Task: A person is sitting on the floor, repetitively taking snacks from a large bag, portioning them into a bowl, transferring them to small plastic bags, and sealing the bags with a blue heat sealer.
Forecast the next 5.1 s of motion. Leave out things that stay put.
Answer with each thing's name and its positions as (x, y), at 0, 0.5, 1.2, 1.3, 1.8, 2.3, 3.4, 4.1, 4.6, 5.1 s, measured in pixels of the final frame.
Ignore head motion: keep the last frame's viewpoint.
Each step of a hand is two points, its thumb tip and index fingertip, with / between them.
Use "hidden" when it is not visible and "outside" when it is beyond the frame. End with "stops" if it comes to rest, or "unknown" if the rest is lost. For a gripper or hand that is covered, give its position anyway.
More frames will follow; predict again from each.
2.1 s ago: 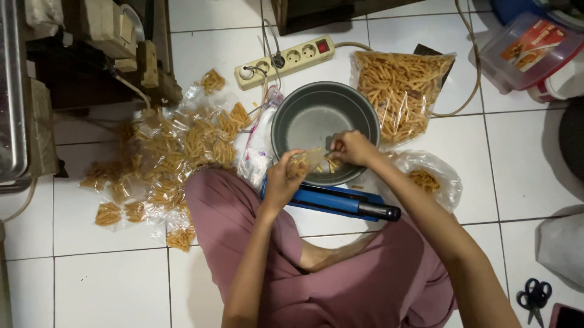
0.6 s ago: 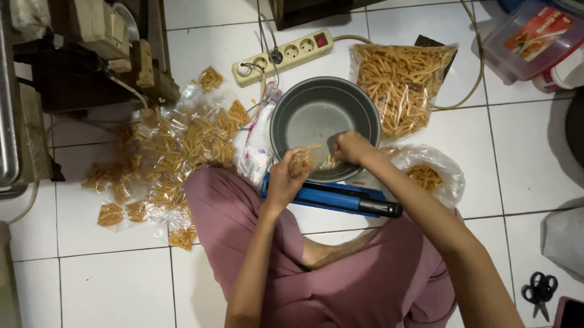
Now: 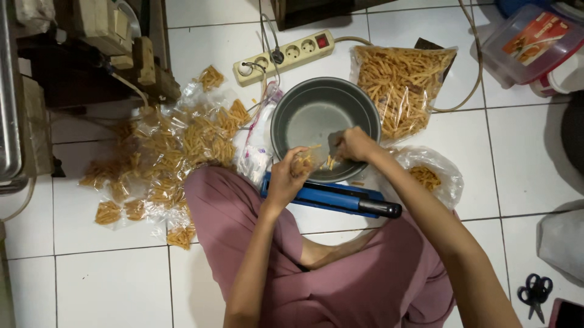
small clear plastic snack bag: (305, 161) (310, 164) (303, 161) (303, 161) (304, 162) (309, 163) (305, 160) (291, 159) (293, 161) (298, 158)
left hand: (311, 170)/(310, 149) (322, 169)/(316, 146) (308, 168)/(306, 149) (309, 169)/(305, 149) (312, 170)/(309, 148) (321, 170)/(314, 146) (311, 170)/(309, 147) (303, 167)/(294, 145) (308, 167)/(295, 146) (309, 169)/(301, 149)
right hand: (338, 155)/(336, 151) (325, 162)/(323, 161) (332, 160)/(333, 152) (333, 160)/(330, 156) (341, 146)/(337, 139) (322, 161)/(320, 158) (336, 141)/(337, 131) (332, 162)/(330, 152) (314, 150)/(313, 148) (334, 138)/(330, 131)

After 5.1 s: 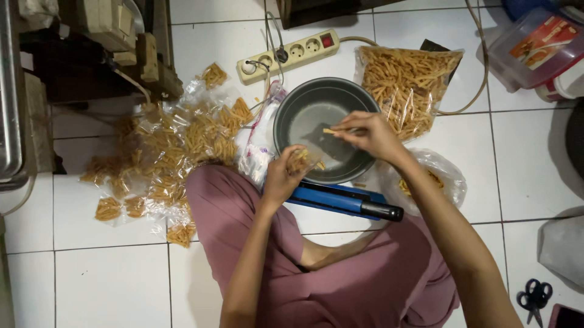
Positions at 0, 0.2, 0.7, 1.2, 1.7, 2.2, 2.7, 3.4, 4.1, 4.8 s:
small clear plastic snack bag: (300, 159) (308, 162) (322, 167) (329, 154) (326, 161) (325, 165) (315, 162) (294, 155) (290, 158) (308, 158)
short yellow snack stick: (330, 131) (325, 152) hidden hidden hidden hidden hidden hidden hidden hidden
left hand: (311, 170)/(304, 149) (318, 169)/(315, 147) (339, 179)/(336, 151) (329, 163)/(327, 149) (342, 172)/(336, 153) (335, 170)/(331, 153) (332, 166)/(328, 152) (311, 160)/(300, 143) (303, 162)/(294, 146) (319, 168)/(315, 151)
right hand: (337, 139)/(333, 132) (343, 153)/(339, 156) (341, 173)/(348, 170) (355, 159)/(355, 159) (340, 172)/(347, 164) (339, 167)/(342, 169) (332, 156)/(330, 159) (333, 132)/(330, 134) (315, 163)/(315, 156) (358, 140)/(349, 134)

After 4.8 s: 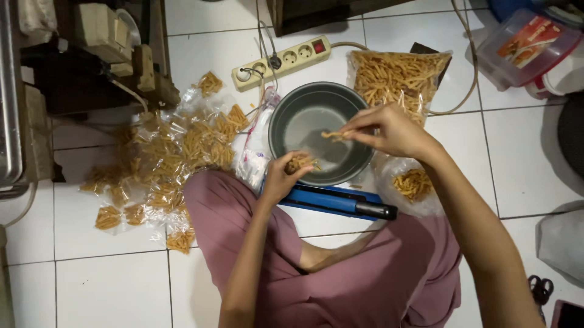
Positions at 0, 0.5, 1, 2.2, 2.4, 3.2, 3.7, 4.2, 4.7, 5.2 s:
small clear plastic snack bag: (302, 160) (305, 163) (307, 163) (307, 162) (303, 162) (286, 157) (286, 154) (288, 157) (311, 161) (313, 160)
long wavy yellow snack stick: (332, 135) (324, 144) (320, 143) hidden hidden hidden hidden hidden hidden hidden
left hand: (313, 169)/(308, 153) (320, 171)/(316, 153) (325, 172)/(319, 153) (322, 171)/(313, 152) (320, 171)/(312, 152) (297, 160)/(290, 150) (295, 158)/(292, 149) (302, 161)/(298, 150) (328, 175)/(320, 155) (325, 175)/(316, 154)
right hand: (348, 140)/(339, 134) (338, 146)/(335, 145) (333, 147)/(328, 144) (324, 150)/(330, 153) (319, 160)/(327, 164) (319, 145)/(318, 143) (312, 161)/(311, 148) (325, 153)/(322, 146) (331, 146)/(328, 144) (332, 141)/(329, 139)

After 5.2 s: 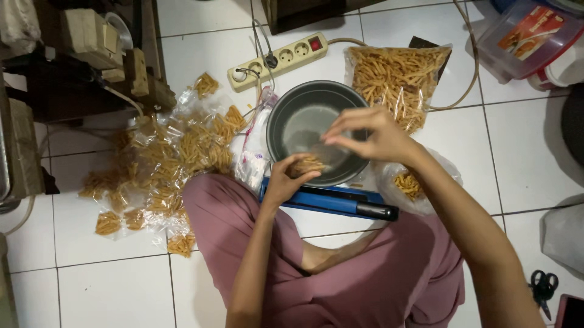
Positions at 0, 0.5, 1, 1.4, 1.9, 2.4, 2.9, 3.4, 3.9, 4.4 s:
small clear plastic snack bag: (310, 162) (292, 160) (287, 160) (286, 160) (286, 161) (297, 164) (315, 166) (323, 169) (319, 178) (321, 175)
left hand: (323, 176)/(313, 155) (310, 168)/(301, 155) (301, 166)/(293, 155) (302, 167)/(293, 154) (300, 167)/(292, 154) (310, 171)/(304, 156) (330, 176)/(325, 158) (335, 174)/(333, 158) (329, 176)/(329, 168) (321, 160)/(320, 158)
right hand: (329, 143)/(325, 141) (327, 156)/(326, 149) (313, 162)/(312, 157) (305, 159)/(306, 158) (310, 168)/(310, 163) (337, 133)/(333, 121) (334, 161)/(333, 161) (337, 182)/(343, 180) (333, 180)/(332, 180) (319, 183)/(323, 167)

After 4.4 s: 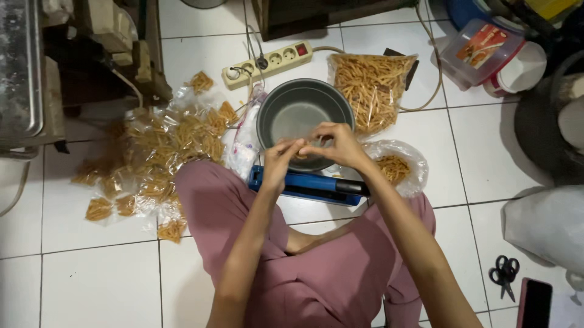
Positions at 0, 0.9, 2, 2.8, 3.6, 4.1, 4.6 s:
small clear plastic snack bag: (304, 150) (306, 158) (324, 212) (323, 202) stops
left hand: (304, 138)/(303, 138) (304, 144)/(303, 140) (332, 211)/(328, 207) (330, 197)/(326, 197) (331, 196)/(327, 198) (332, 200)/(324, 202) (329, 203)/(328, 201)
right hand: (301, 154)/(305, 141) (302, 152)/(305, 143) (328, 207)/(331, 199) (348, 176)/(341, 175) (343, 178)/(333, 175) (345, 179)/(334, 174) (348, 180)/(335, 178)

